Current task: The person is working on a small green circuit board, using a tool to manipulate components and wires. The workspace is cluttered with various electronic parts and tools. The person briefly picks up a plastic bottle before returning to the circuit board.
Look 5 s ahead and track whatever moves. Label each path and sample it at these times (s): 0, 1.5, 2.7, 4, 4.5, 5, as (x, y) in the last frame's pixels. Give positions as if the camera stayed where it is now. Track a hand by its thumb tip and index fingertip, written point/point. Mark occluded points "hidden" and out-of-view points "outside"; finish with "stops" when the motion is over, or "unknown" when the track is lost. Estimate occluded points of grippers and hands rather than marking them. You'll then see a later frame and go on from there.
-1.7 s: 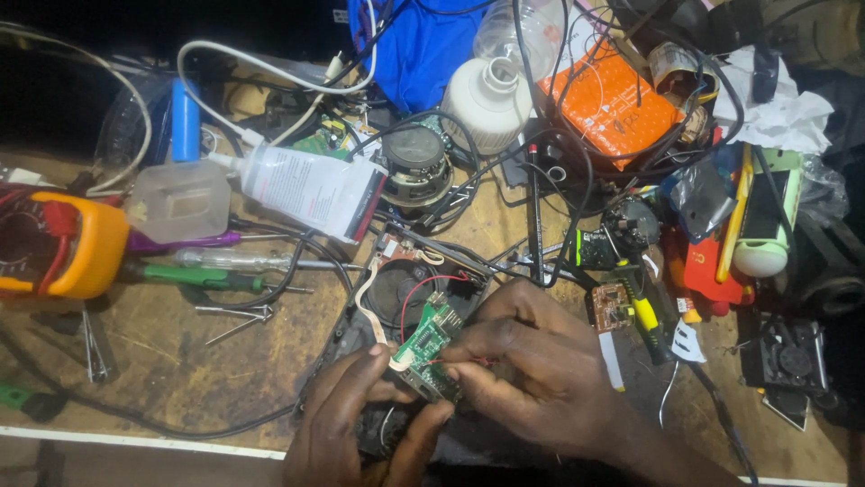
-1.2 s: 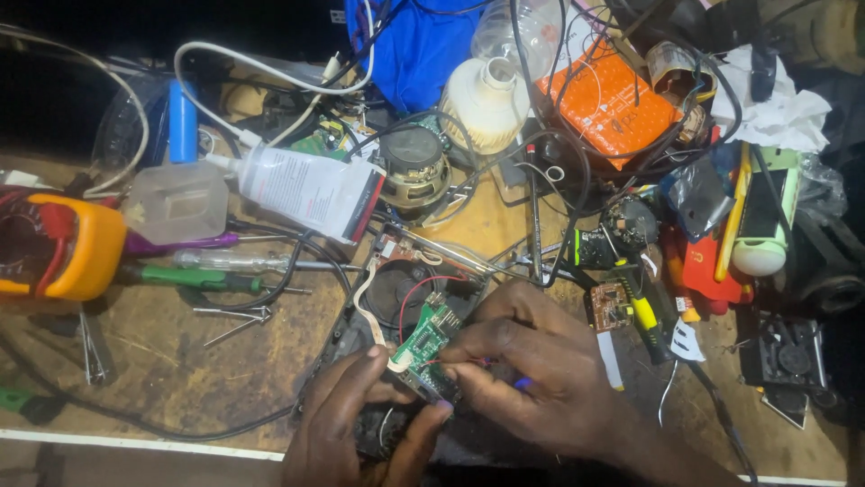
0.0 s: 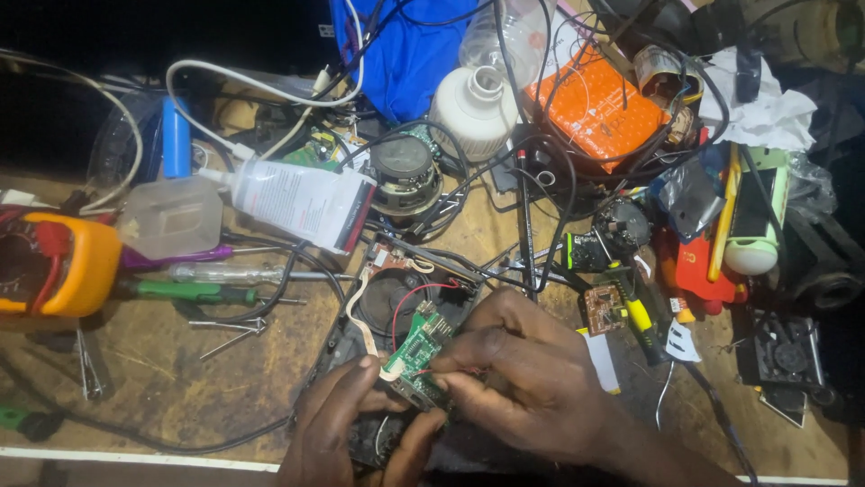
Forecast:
left hand: (437, 404)/(367, 363) (434, 406)/(381, 366) (426, 401)/(403, 374) stops

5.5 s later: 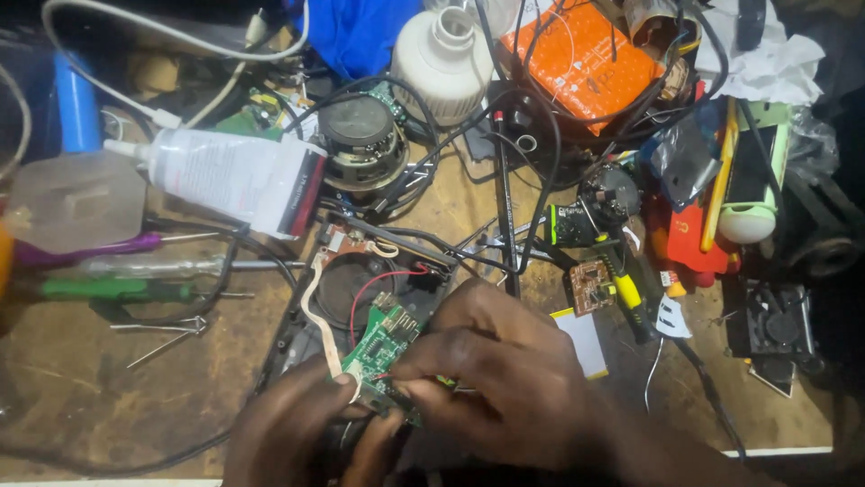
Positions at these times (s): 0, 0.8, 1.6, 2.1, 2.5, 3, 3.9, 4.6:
thin red wire lead: (406, 377) (388, 389) (380, 391) (382, 387) stops
left hand: (388, 410)/(353, 374) (384, 406)/(372, 383) (377, 410)/(363, 393) (379, 405)/(357, 380) (378, 411)/(355, 385) (383, 410)/(356, 384) (375, 405)/(356, 384) (380, 406)/(352, 368)
right hand: (404, 379)/(396, 363) (402, 397)/(403, 387) (393, 400)/(397, 384) (397, 398)/(397, 381) (394, 395)/(392, 382) stops

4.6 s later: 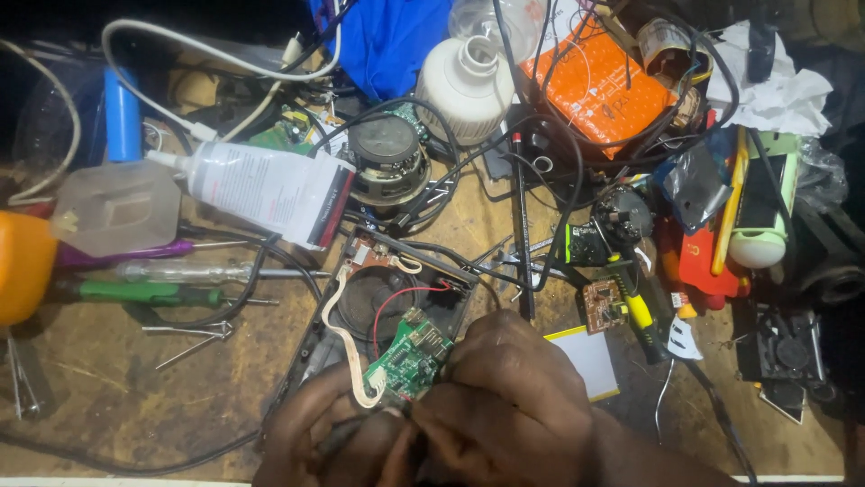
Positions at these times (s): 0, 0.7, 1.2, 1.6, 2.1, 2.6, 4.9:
left hand: (400, 419)/(375, 380) (404, 411)/(425, 413) (433, 419)/(411, 397) (408, 418)/(429, 409) (407, 416)/(428, 402) (416, 407)/(429, 387) (384, 375)/(402, 367)
right hand: (422, 408)/(423, 398) (419, 398)/(422, 397) (419, 393)/(425, 396) (419, 393)/(425, 396) (418, 396)/(423, 392) (422, 389)/(428, 388) unknown

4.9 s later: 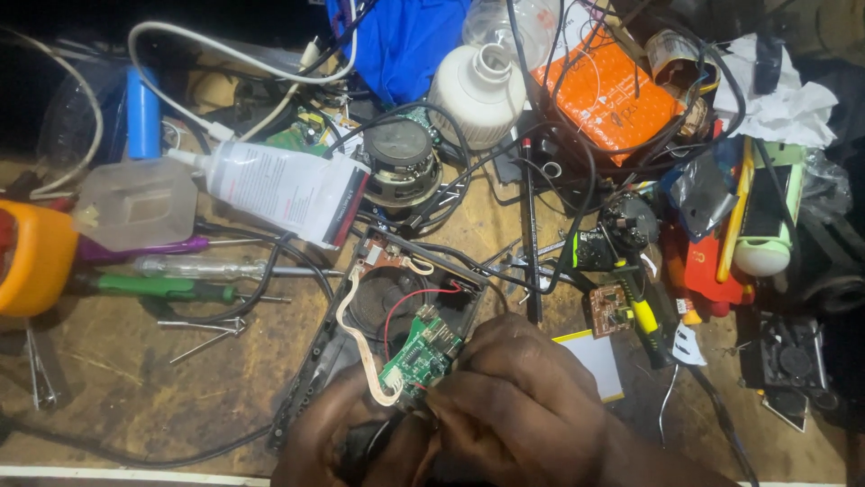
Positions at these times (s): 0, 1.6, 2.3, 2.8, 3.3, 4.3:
left hand: (398, 373)/(414, 366) (373, 385)/(392, 376) (365, 400)/(385, 396) (421, 403)/(420, 379) (393, 379)/(367, 326) (404, 377)/(399, 340)

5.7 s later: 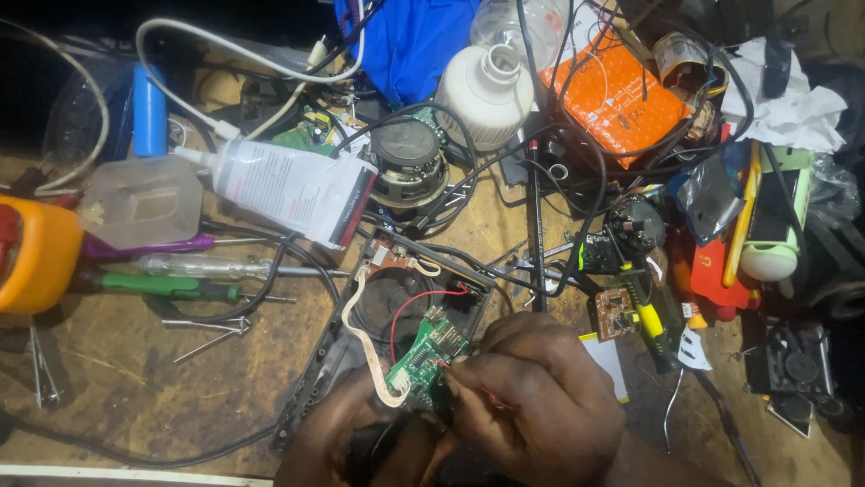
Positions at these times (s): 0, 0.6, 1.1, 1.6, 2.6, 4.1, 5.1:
thin red wire lead: (466, 380) (467, 370) (459, 369) hidden hidden hidden (476, 403)
left hand: (450, 413)/(466, 399) (433, 374)/(453, 356) (434, 363)/(453, 345) (424, 383)/(443, 360) (417, 346)/(419, 326) (446, 378)/(448, 371) (450, 415)/(403, 384)

